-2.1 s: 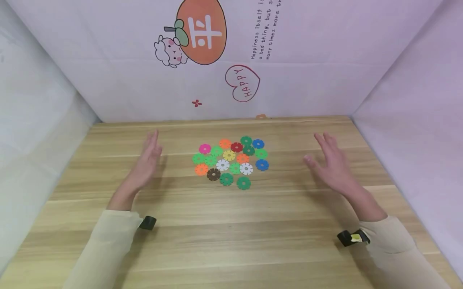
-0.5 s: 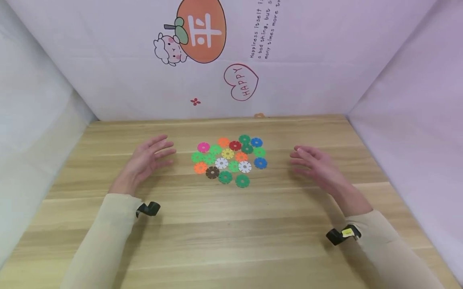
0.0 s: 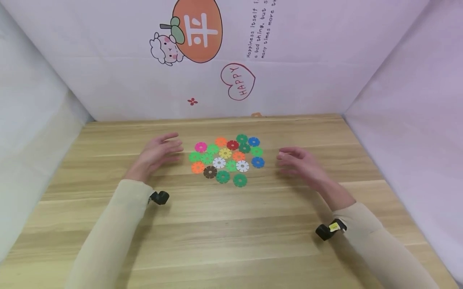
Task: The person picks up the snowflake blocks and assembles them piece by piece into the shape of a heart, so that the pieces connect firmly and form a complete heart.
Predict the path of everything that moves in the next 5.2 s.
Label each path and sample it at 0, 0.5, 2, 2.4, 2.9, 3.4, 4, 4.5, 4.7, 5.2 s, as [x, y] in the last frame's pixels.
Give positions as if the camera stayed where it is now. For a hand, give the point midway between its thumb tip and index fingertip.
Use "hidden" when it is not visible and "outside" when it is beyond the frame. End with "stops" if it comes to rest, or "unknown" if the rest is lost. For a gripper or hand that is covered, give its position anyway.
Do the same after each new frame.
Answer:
pink snowflake block: [201, 147] [201, 147] [203, 147] [203, 147] [201, 147] [199, 146] [207, 152] [218, 158] [221, 157] [227, 156]
blue snowflake block: [258, 162] [258, 162] [257, 162] [257, 162] [258, 162] [260, 162] [258, 160] [254, 158] [252, 158] [245, 160]
left hand: [183, 138] [195, 139] [205, 146] [206, 147] [204, 147] [203, 146] [211, 152] [221, 157] [224, 158] [229, 156]
right hand: [285, 152] [272, 156] [264, 162] [265, 163] [265, 162] [265, 164] [264, 163] [258, 161] [256, 162] [249, 165]

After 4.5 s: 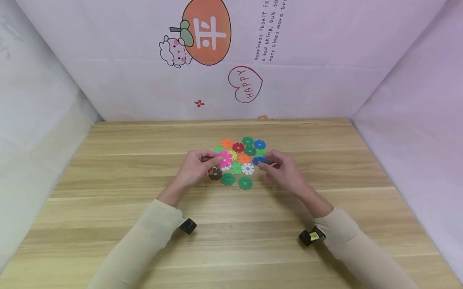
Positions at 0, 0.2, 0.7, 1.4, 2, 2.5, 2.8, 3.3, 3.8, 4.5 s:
pink snowflake block: [224, 160] [227, 160] [233, 158] [233, 160] [231, 162] [233, 161] [233, 159] [244, 148] [241, 151] [224, 148]
blue snowflake block: [260, 161] [258, 161] [251, 163] [246, 163] [243, 164] [243, 163] [243, 161] [253, 153] [247, 156] [229, 156]
left hand: [227, 159] [230, 160] [235, 158] [235, 160] [234, 162] [235, 162] [236, 159] [243, 163] [247, 160] [230, 159]
right hand: [264, 164] [262, 165] [255, 168] [249, 168] [248, 170] [247, 170] [247, 167] [256, 160] [251, 163] [266, 146]

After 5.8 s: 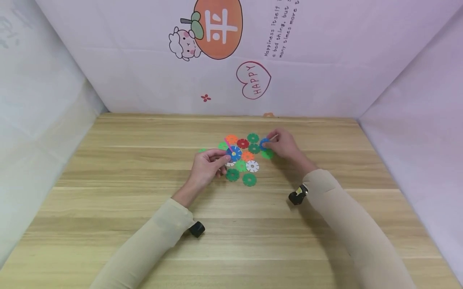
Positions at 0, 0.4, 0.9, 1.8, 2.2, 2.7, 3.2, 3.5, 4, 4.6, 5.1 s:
pink snowflake block: [229, 144] [230, 146] [234, 147] [231, 142] [225, 136] [227, 138] [227, 140] [228, 139] [217, 136] stops
blue snowflake block: [234, 153] [235, 154] [240, 153] [236, 149] [232, 144] [233, 146] [233, 148] [233, 147] [225, 144] stops
blue snowflake block: [265, 144] [258, 145] [256, 147] [248, 141] [244, 136] [246, 138] [246, 140] [247, 139] [235, 135] stops
dark green snowflake block: [250, 180] [250, 180] [250, 180] [250, 180] [250, 180] [250, 180] [250, 180] [250, 180] [250, 180] [251, 181] [256, 186]
left hand: [234, 156] [236, 157] [242, 157] [238, 152] [234, 147] [235, 148] [235, 151] [235, 150] [228, 148] stops
right hand: [271, 141] [265, 140] [261, 142] [256, 141] [249, 136] [248, 137] [247, 141] [248, 142] [252, 166] [254, 181] [259, 186]

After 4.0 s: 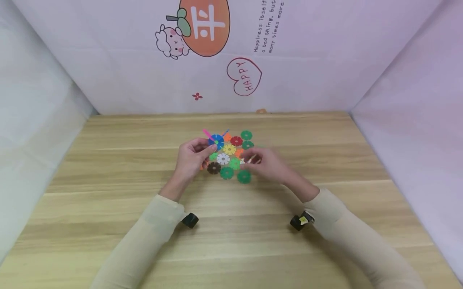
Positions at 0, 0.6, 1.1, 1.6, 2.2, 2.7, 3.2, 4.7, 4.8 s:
pink snowflake block: [208, 135] [210, 136] [209, 136] [208, 137] [214, 136] [220, 133] [221, 132] stops
blue snowflake block: [216, 142] [218, 144] [217, 144] [216, 145] [222, 145] [227, 140] stops
blue snowflake block: [225, 133] [227, 135] [226, 135] [225, 137] [232, 137] [237, 134] stops
dark green snowflake block: [245, 177] [244, 178] [250, 184] [255, 181] [254, 148] [255, 129] [255, 125] [248, 128] [249, 129]
left hand: [220, 146] [221, 147] [220, 148] [219, 149] [226, 147] [230, 143] stops
right hand: [244, 163] [248, 178] [253, 184] [259, 185] [262, 150] [262, 129] [265, 122] [257, 127] [257, 128]

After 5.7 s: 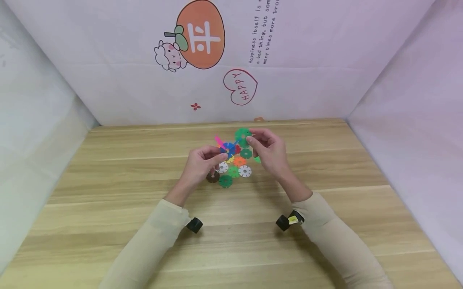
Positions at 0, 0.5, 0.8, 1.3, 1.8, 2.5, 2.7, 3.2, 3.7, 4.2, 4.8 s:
pink snowflake block: [221, 144] [226, 163] [228, 174] [218, 173] [215, 174] [217, 177] [216, 179] [217, 180] [217, 180] [214, 182] [215, 183]
blue snowflake block: [227, 150] [237, 164] [239, 171] [228, 169] [225, 170] [226, 175] [226, 177] [227, 178] [228, 179] [225, 181] [224, 182]
blue snowflake block: [236, 143] [238, 153] [237, 160] [224, 158] [221, 160] [224, 165] [225, 166] [227, 167] [227, 169] [224, 170] [224, 171]
dark green snowflake block: [243, 136] [240, 144] [235, 151] [220, 150] [217, 152] [224, 155] [224, 156] [225, 157] [226, 158] stops
white snowflake block: [245, 171] [245, 171] [245, 171] [245, 171] [244, 171] [241, 155] [239, 156] [239, 157] [238, 156] [235, 160] [232, 161]
left hand: [231, 154] [224, 143] [234, 149] [221, 149] [219, 150] [226, 153] [226, 154] [227, 155] [229, 156] [225, 158] [227, 160]
right hand: [253, 135] [247, 139] [240, 146] [247, 161] [250, 174] [248, 156] [245, 157] [245, 159] [243, 160] [242, 165] [242, 166]

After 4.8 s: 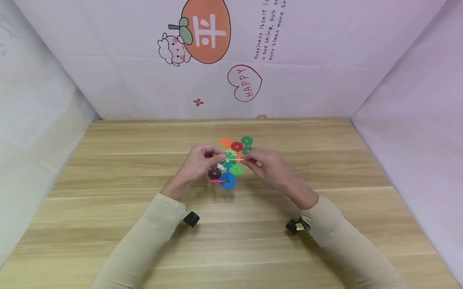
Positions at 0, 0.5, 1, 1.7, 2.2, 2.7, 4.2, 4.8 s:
pink snowflake block: [218, 181] [222, 186] [228, 181] [227, 179] [225, 182] [220, 183] [204, 174] [215, 147]
blue snowflake block: [227, 181] [230, 181] [234, 173] [233, 172] [232, 175] [230, 179] [214, 177] [218, 151]
blue snowflake block: [227, 169] [226, 172] [225, 169] [225, 167] [226, 167] [226, 171] [218, 170] [227, 147]
dark green snowflake block: [227, 159] [222, 163] [217, 162] [218, 161] [222, 159] [223, 161] [223, 161] [235, 143]
white snowflake block: [236, 160] [229, 159] [223, 154] [224, 152] [230, 153] [231, 158] [230, 164] [239, 149]
light green snowflake block: hidden [261, 156] [261, 156] [264, 158] [248, 150] [245, 154] [240, 168] [244, 158]
left hand: [230, 158] [224, 162] [219, 160] [220, 159] [223, 158] [226, 159] [229, 155] [219, 139]
right hand: [245, 165] [258, 154] [269, 155] [269, 160] [255, 155] [252, 159] [249, 166] [254, 160]

